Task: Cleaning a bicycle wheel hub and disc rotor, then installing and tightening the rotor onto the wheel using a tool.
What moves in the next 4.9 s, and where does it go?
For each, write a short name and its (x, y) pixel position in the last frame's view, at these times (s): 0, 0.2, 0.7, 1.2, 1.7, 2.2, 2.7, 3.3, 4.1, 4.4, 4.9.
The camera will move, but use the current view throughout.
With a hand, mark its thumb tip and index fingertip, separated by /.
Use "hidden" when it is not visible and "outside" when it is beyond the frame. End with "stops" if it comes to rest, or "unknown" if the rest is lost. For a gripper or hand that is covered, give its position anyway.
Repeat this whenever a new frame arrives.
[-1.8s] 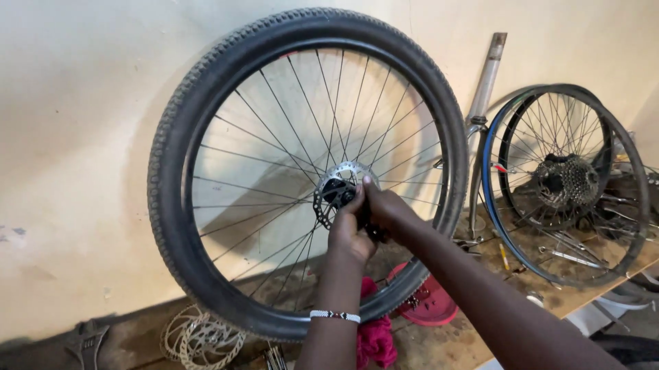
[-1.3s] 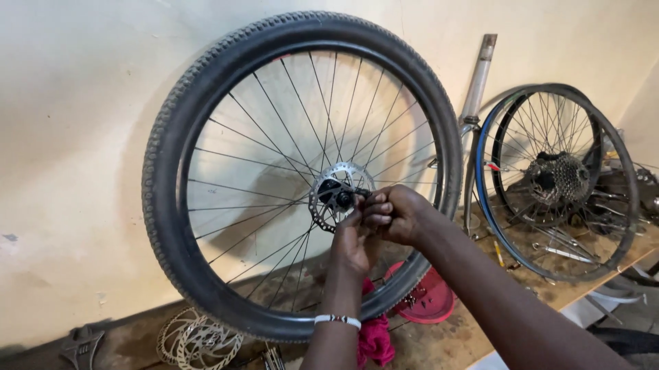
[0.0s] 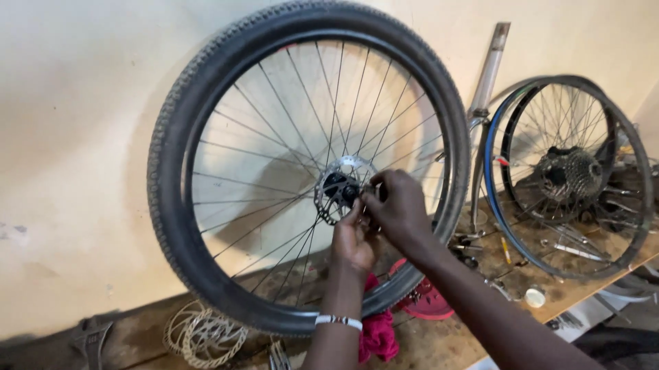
left hand: (358, 199)/(366, 197) (351, 178)/(364, 184) (363, 185)/(363, 183) (363, 190)/(367, 190) (362, 186)/(366, 187) (358, 195)/(363, 190) (365, 191)/(371, 187) (367, 184)/(369, 183) (366, 198)/(369, 192) (357, 187)/(371, 190) (365, 193)/(366, 189)
right hand: (364, 198)/(373, 187) (364, 199)/(364, 194) (371, 195)/(375, 189) (375, 185)/(379, 194) (366, 195)/(379, 180) (364, 200)/(369, 194) (364, 192)/(375, 194) (383, 183)/(381, 176) (367, 197)/(376, 186) (374, 207)/(370, 199) (377, 196)/(376, 183)

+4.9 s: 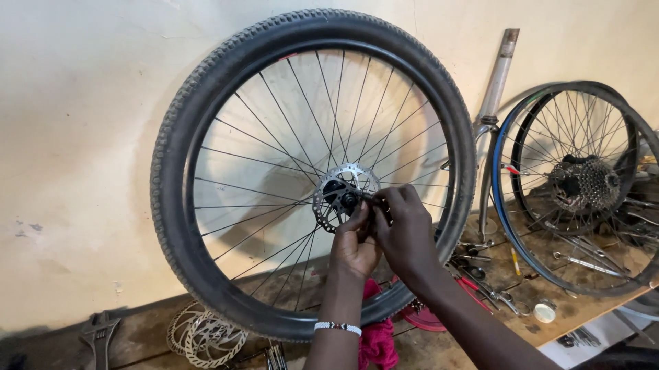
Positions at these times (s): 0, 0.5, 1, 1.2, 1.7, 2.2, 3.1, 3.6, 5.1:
black folding multi-tool: (374, 207) (369, 208) (372, 208) (375, 208) (370, 209) (368, 215) (368, 205) (375, 209) (440, 300)
left hand: (366, 204)/(367, 201) (361, 204)/(367, 202) (361, 199)/(373, 198) (365, 198)/(371, 196) (359, 195)/(372, 200) (356, 196)/(370, 197) (358, 191)/(367, 191) (358, 192)/(364, 187) (424, 293)/(433, 294)
right hand: (376, 208)/(375, 195) (375, 208)/(367, 196) (374, 223)/(374, 207) (390, 211)/(378, 191) (373, 215)/(367, 210) (368, 223)/(364, 214) (377, 219)/(371, 208) (389, 211)/(386, 204) (440, 290)/(444, 296)

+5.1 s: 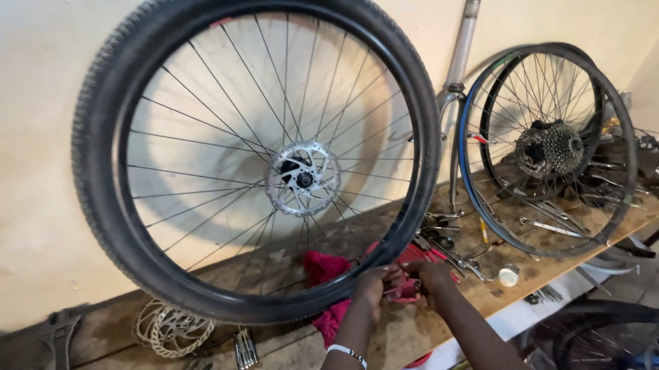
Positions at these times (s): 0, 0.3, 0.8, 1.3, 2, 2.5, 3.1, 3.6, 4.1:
silver disc rotor with round holes: (303, 179) (303, 179) (303, 179) (304, 176) (354, 188) (452, 261) (463, 278) (444, 268) (442, 267)
left hand: (389, 268)/(398, 269) (392, 282)/(403, 281) (310, 253)/(331, 262) (265, 190)/(257, 179) (320, 201)/(317, 188) (420, 267)/(418, 257) (433, 288)/(436, 277) (419, 281)/(423, 273) (398, 280)/(400, 276)
right hand: (405, 264)/(409, 270) (409, 283)/(413, 288) (395, 221)/(395, 221) (345, 182)/(343, 179) (388, 196)/(391, 193) (491, 265)/(494, 268) (498, 282)/(493, 278) (479, 266)/(468, 261) (452, 245)/(445, 260)

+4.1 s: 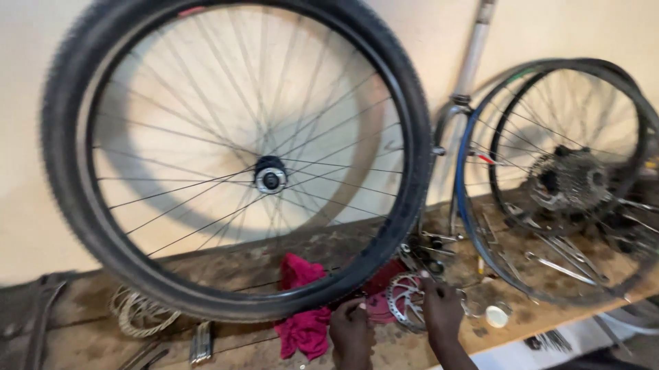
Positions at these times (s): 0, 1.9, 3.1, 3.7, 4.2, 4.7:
silver disc rotor with round holes: (410, 301) hidden (394, 295) stops
pink cloth: (303, 308) (283, 261) (255, 231) (320, 245) hidden hidden
left hand: (361, 306)/(365, 302) (263, 244)/(254, 230) (241, 255)/(244, 254) unknown
right hand: (425, 278)/(416, 293) (320, 219)/(307, 210) (267, 207)/(261, 204) (320, 256)/(313, 248) unknown

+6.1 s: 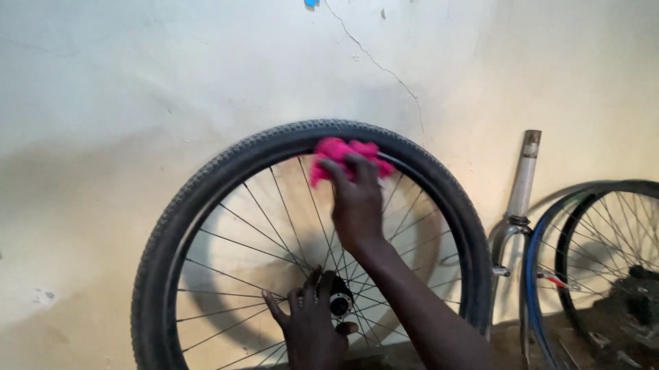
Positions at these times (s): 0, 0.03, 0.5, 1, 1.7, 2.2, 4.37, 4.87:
pink cloth: (348, 160) (334, 154) (485, 232) (411, 318) outside outside hidden hidden
right hand: (344, 180)/(329, 160) (338, 176)/(314, 153) (497, 247)/(498, 250) unknown

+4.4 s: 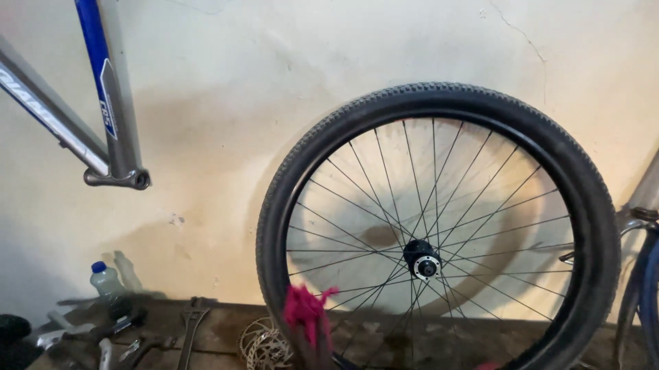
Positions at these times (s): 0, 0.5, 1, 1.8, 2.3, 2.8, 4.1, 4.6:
silver disc rotor with swept arms: (262, 338) (262, 338) (262, 338) (262, 338) (262, 338) (262, 336) (382, 316) (492, 318)
gold-rimmed disc rotor: (273, 353) (273, 353) (273, 353) (263, 357) outside outside stops
pink cloth: hidden hidden outside (342, 347) stops

